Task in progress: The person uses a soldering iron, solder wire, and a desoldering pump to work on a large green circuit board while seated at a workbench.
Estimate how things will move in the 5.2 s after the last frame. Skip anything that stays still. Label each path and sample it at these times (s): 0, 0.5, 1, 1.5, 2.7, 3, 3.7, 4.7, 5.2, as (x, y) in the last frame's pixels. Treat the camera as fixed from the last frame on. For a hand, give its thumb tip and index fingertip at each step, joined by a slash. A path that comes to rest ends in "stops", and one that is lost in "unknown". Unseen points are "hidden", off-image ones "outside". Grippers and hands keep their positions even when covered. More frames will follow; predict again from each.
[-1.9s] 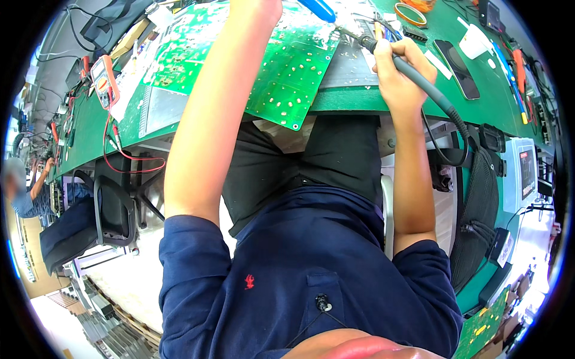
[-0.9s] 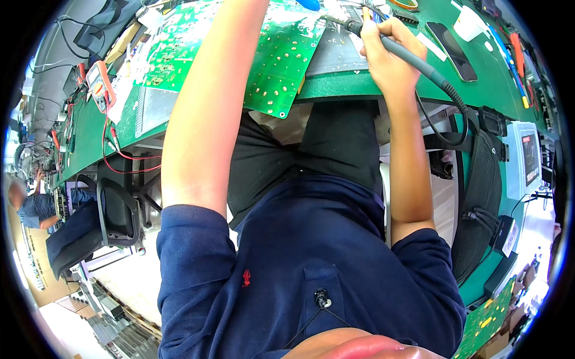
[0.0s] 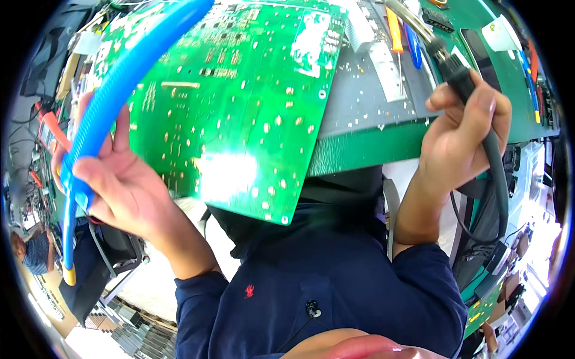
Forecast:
soldering iron: (459, 79) (452, 79) (445, 73) (445, 89) (434, 98) (433, 97) (524, 62) (349, 30) (349, 10)
blue desoldering pump: (101, 112) (119, 116) (118, 119) (124, 126) (128, 130) (129, 131) (36, 201) (191, 134) (177, 121)
left hand: (66, 176)/(58, 137) (69, 203)/(61, 156) (71, 199)/(66, 151) (70, 211)/(60, 160) unknown
right hand: (485, 89)/(471, 75) (491, 107)/(471, 70) (475, 90)/(461, 67) (474, 101)/(462, 87) (463, 101)/(452, 97) (461, 101)/(451, 97) unknown

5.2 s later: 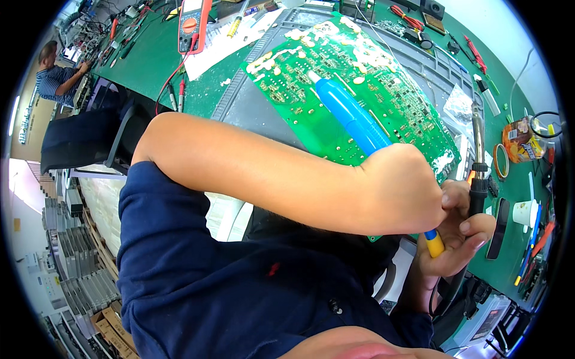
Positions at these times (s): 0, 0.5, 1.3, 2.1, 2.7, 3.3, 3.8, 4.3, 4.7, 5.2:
soldering iron: (478, 187) (478, 170) (515, 181) (491, 206) (472, 218) stops
blue desoldering pump: (376, 144) (375, 137) (244, 49) (305, 28) stops
solder wire: (382, 40) (382, 40) (382, 40) (460, 145) (457, 150) (455, 152) stops
left hand: (409, 209)/(402, 203) (407, 206)/(397, 197) (284, 27)/(275, 21) (440, 142)/(456, 143) (442, 143)/(452, 145) stops
right hand: (487, 240)/(467, 227) (482, 227)/(463, 205) (516, 215)/(512, 190) (493, 225)/(497, 206) (467, 237)/(483, 219) (469, 238)/(483, 214) stops

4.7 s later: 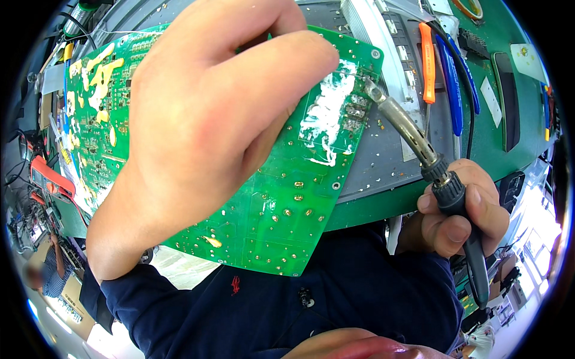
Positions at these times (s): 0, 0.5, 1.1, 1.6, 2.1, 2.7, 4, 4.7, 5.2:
soldering iron: (448, 193) (448, 193) (447, 193) (447, 188) (444, 182) (446, 173) (437, 172) stops
solder wire: (343, 72) (347, 71) (352, 65) (309, 41) outside stops
left hand: (301, 69)/(330, 58) (304, 68)/(335, 61) (309, 77)/(338, 55) (279, 68)/(313, 32) (201, 61)/(226, 15) (50, 154)/(44, 137) unknown
right hand: (454, 242)/(480, 187) (455, 243)/(480, 187) (444, 239)/(476, 193) (450, 223)/(478, 184) (453, 205)/(470, 175) (463, 191)/(470, 164) (455, 178)/(462, 160) (453, 184)/(461, 163) (453, 184)/(459, 162)

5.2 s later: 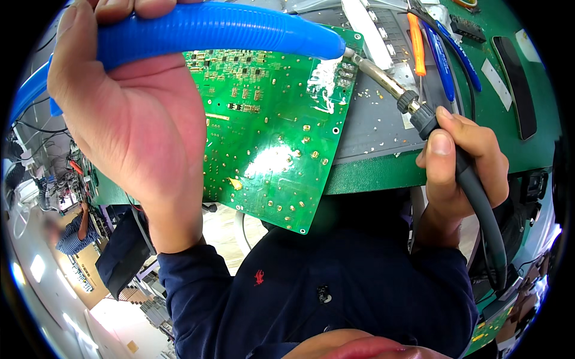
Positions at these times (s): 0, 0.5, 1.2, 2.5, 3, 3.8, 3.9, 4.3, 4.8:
soldering iron: (426, 121) (466, 132) (473, 119) hidden hidden hidden hidden hidden hidden
blue desoldering pump: (144, 38) (153, 67) (146, 127) (139, 156) (153, 147) (144, 154) (142, 154) (136, 159) (136, 159)
large green circuit board: (235, 117) (235, 117) (235, 117) (235, 117) (235, 117) (235, 117) (235, 117) (235, 117) (238, 104)
left hand: (67, 35)/(84, 15) (56, 104)/(108, 33) (100, 160)/(112, 117) (137, 163)/(116, 156) (150, 160)/(125, 152) (142, 159)/(123, 153) (138, 162)/(122, 156) (133, 177)/(121, 167) (253, 92)/(248, 48)
right hand: (443, 132)/(446, 112) (474, 157)/(486, 125) (490, 151)/(499, 112) unknown

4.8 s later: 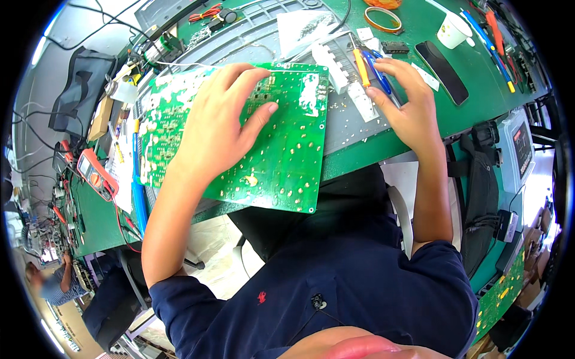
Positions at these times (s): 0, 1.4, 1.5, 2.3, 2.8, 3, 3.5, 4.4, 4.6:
large green circuit board: (238, 135) (254, 144) (254, 143) (259, 144) (258, 143) (258, 146) (248, 151) stops
black connector block: (395, 48) (346, 81) (344, 83) (340, 95) (339, 93) stops
left hand: (268, 103)/(266, 75) (270, 57)/(263, 55) (268, 56)/(261, 55) (263, 47)/(256, 52) (265, 45)/(259, 52) (267, 47)/(258, 52) (272, 71)/(256, 52) (270, 77)/(254, 55) (271, 77)/(255, 55)
right hand: (374, 88)/(382, 68) (351, 99)/(356, 47) (348, 102)/(353, 50) (332, 117)/(340, 64) (332, 115)/(340, 58) (335, 115)/(340, 57) (344, 102)/(335, 63) (344, 98)/(335, 61) (346, 96)/(336, 61)

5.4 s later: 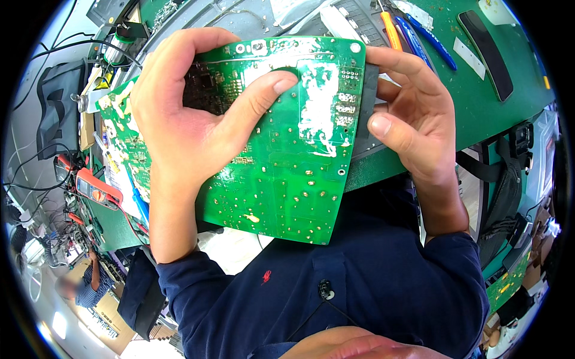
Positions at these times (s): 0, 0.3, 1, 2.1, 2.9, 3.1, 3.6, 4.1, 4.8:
black connector block: (367, 99) (370, 95) (372, 84) (374, 95) (374, 93) (374, 92) stops
right hand: (379, 122)/(362, 47) (380, 117)/(364, 42) (393, 106)/(374, 38) (384, 111)/(366, 45) (382, 116)/(370, 42) (391, 117)/(370, 43) (383, 104)/(361, 59) (380, 112)/(358, 60) (379, 109)/(352, 56)

